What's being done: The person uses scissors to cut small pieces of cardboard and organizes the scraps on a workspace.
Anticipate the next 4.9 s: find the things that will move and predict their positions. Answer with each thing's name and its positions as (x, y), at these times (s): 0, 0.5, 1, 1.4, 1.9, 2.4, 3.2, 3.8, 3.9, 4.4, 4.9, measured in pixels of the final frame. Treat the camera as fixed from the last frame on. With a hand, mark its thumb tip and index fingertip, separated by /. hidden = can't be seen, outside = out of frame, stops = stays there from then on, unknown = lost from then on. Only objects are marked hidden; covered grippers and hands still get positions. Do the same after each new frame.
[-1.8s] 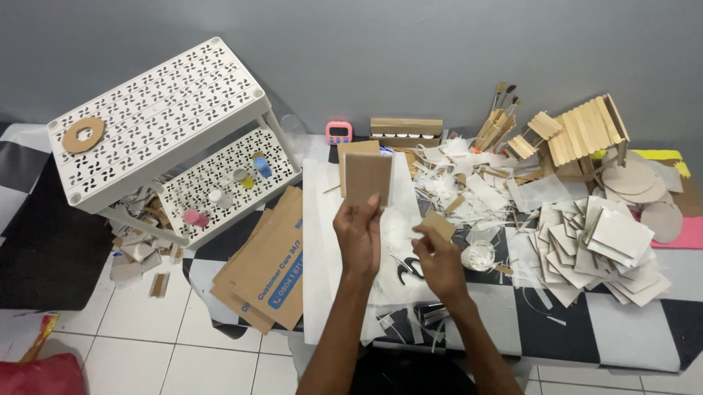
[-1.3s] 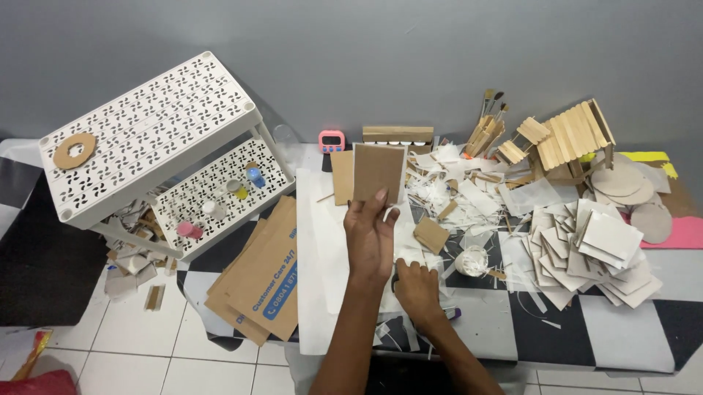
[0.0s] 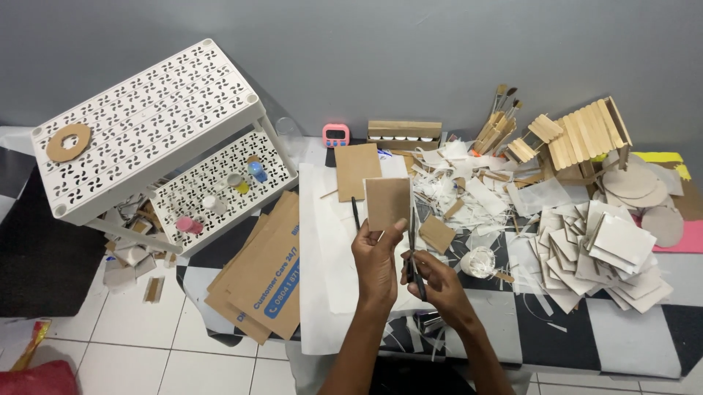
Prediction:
white-backed cardboard rectangle: (388, 204) (388, 206) (388, 208) (386, 209) (386, 210) (397, 216) (400, 219) (402, 220) (403, 220) (398, 222) (377, 221)
black-handled scissors: (413, 259) (412, 260) (412, 259) (413, 261) (407, 262) (417, 253) (418, 252) (420, 252) (420, 253) (433, 250) (410, 260)
left hand: (400, 227)/(394, 216) (400, 228)/(394, 218) (400, 229)/(394, 220) (399, 230)/(391, 219) (398, 231)/(390, 222) (406, 238)/(399, 228) (407, 239)/(398, 227) (410, 241)/(406, 230) (411, 241)/(406, 231) (402, 239)/(403, 225) (375, 231)/(374, 221)
right hand: (408, 288)/(401, 258) (405, 288)/(401, 260) (405, 286)/(402, 264) (407, 292)/(398, 267) (401, 289)/(396, 262) (407, 279)/(406, 252) (409, 273)/(406, 248) (409, 277)/(409, 259) (408, 277)/(409, 260) (419, 272)/(419, 256) (407, 290)/(397, 265)

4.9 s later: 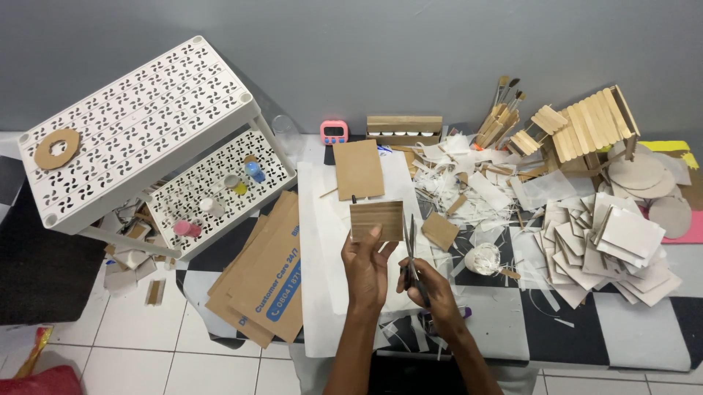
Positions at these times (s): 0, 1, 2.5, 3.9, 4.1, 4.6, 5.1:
white-backed cardboard rectangle: (377, 222) (381, 223) (388, 225) (375, 221) (376, 221) (377, 222) (391, 228)
left hand: (375, 233)/(374, 222) (396, 236)/(383, 224) (402, 238)/(391, 226) (390, 238)/(383, 219) (392, 237)/(384, 219) (392, 239)/(384, 222) (404, 246)/(399, 233)

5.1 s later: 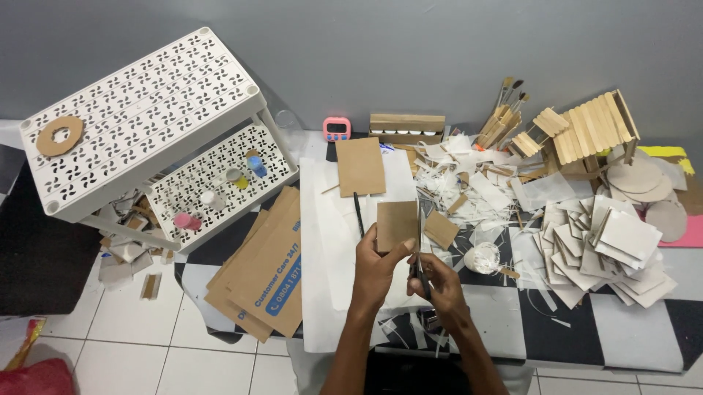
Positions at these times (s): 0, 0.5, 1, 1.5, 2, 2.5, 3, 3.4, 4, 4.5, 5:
white-backed cardboard rectangle: (397, 226) (395, 225) (371, 226) (370, 233) (373, 239) (376, 242) (376, 242) (385, 242) (386, 246) (376, 241) (379, 242)
black-handled scissors: (418, 256) (423, 254) (408, 263) (408, 265) (409, 269) (408, 270) (408, 270) (413, 262) (422, 259) (412, 261) (415, 262)
left hand: (409, 244)/(404, 231) (402, 242)/(401, 235) (374, 239)/(376, 225) (374, 234)/(374, 225) (378, 240)/(377, 235) (383, 242)/(381, 237) (383, 243)/(381, 236) (393, 245)/(390, 240) (393, 249)/(390, 235) (382, 244)/(380, 239) (386, 247)/(384, 238)
right hand: (410, 285)/(407, 266) (411, 279)/(411, 262) (404, 294)/(397, 272) (407, 297)/(398, 273) (409, 301)/(398, 276) (405, 301)/(401, 281) (406, 302)/(401, 284) (410, 295)/(403, 274) (412, 286)/(411, 268) (412, 294)/(400, 269) (414, 294)/(402, 270)

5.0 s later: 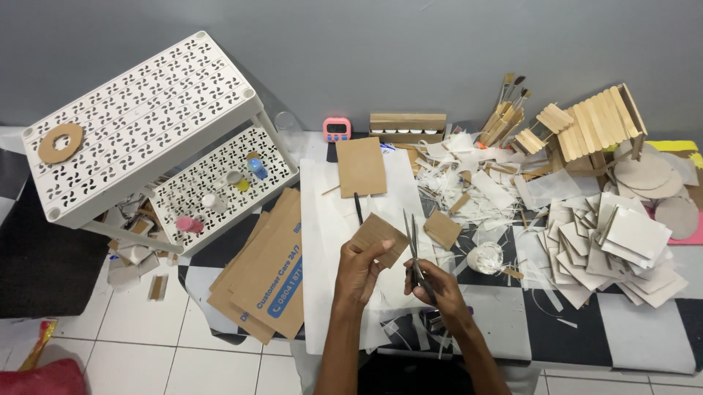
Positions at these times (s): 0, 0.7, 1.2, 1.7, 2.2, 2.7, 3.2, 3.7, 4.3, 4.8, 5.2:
white-backed cardboard rectangle: (379, 240) (377, 234) (378, 234) (380, 232) (384, 237) (387, 236) (390, 238) (374, 231) (378, 238) (388, 243) (411, 256)
left hand: (386, 245)/(384, 236) (389, 241)/(386, 234) (390, 240)/(389, 233) (393, 239)/(391, 234) (397, 242)/(395, 241) (399, 242)/(397, 242) (401, 245)/(399, 243) (385, 237)/(383, 230) (389, 233)/(390, 225) (392, 237)/(397, 229) (376, 234)/(377, 232)
right hand: (414, 292)/(402, 268) (407, 300)/(396, 274) (409, 299)/(402, 279) (409, 298)/(404, 280) (410, 295)/(401, 272) (407, 291)/(405, 275) (412, 282)/(412, 265) (409, 296)/(400, 274) (410, 268)/(421, 250) (403, 255)/(401, 252) (427, 250)/(421, 239)

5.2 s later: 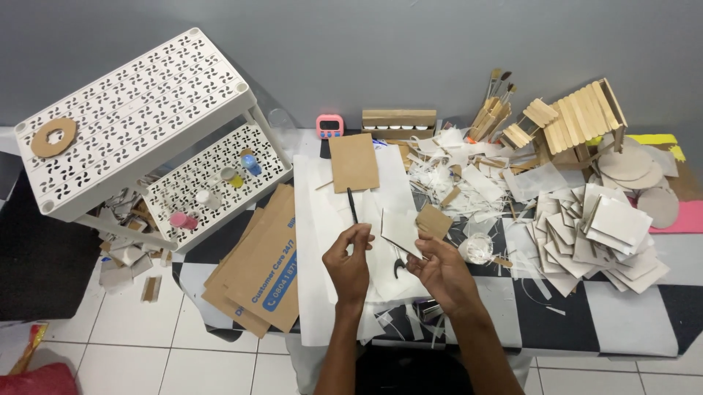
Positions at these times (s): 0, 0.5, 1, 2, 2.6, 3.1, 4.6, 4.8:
white-backed cardboard rectangle: (403, 248) (408, 253) (501, 228) (621, 204) stops
small brown cardboard square: (433, 222) (433, 222) (433, 222) (433, 222) (434, 216) (435, 218) (430, 235) (407, 242)
left hand: (368, 227)/(369, 225) (367, 228)/(375, 216) (479, 231)/(476, 210) (589, 221)/(594, 191) (385, 199)/(381, 183) (420, 220)/(404, 222) (344, 232)/(330, 217) (387, 256)/(351, 211)
right hand: (418, 243)/(412, 232) (424, 253)/(416, 235) (511, 242)/(532, 225) (606, 224)/(631, 215) (439, 239)/(430, 228) (437, 223)/(438, 209) (431, 235)/(438, 220) (416, 242)/(420, 228)

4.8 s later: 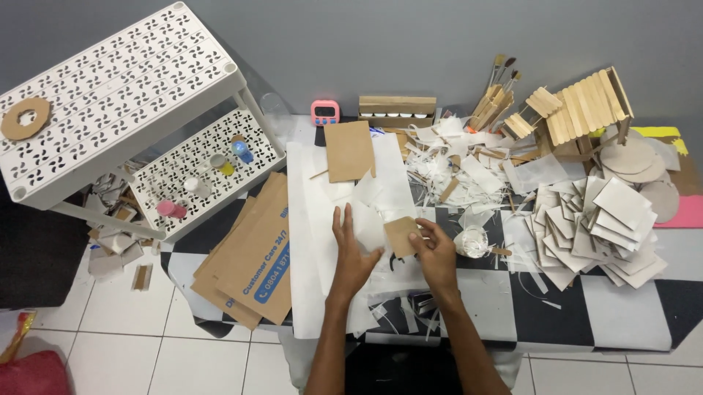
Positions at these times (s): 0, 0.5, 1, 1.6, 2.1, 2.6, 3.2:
small brown cardboard square: (403, 236) (422, 230) (459, 224) (408, 228) (409, 231) (410, 236) (413, 246)
translucent white paper sheet: (373, 219) (365, 214) (372, 225) (403, 279) (403, 263) (403, 263) (400, 274)
left hand: (383, 250)/(347, 203) (328, 216)/(328, 204) (338, 236)/(372, 222) (410, 261)/(398, 265) (398, 233)/(402, 224) (405, 242)/(405, 225) (406, 246)/(409, 229)
right hand: (412, 236)/(416, 222) (429, 230)/(435, 217) (470, 224)/(480, 208) (419, 224)/(422, 220) (413, 225)/(420, 213) (413, 232)/(415, 221) (419, 230)/(420, 227)

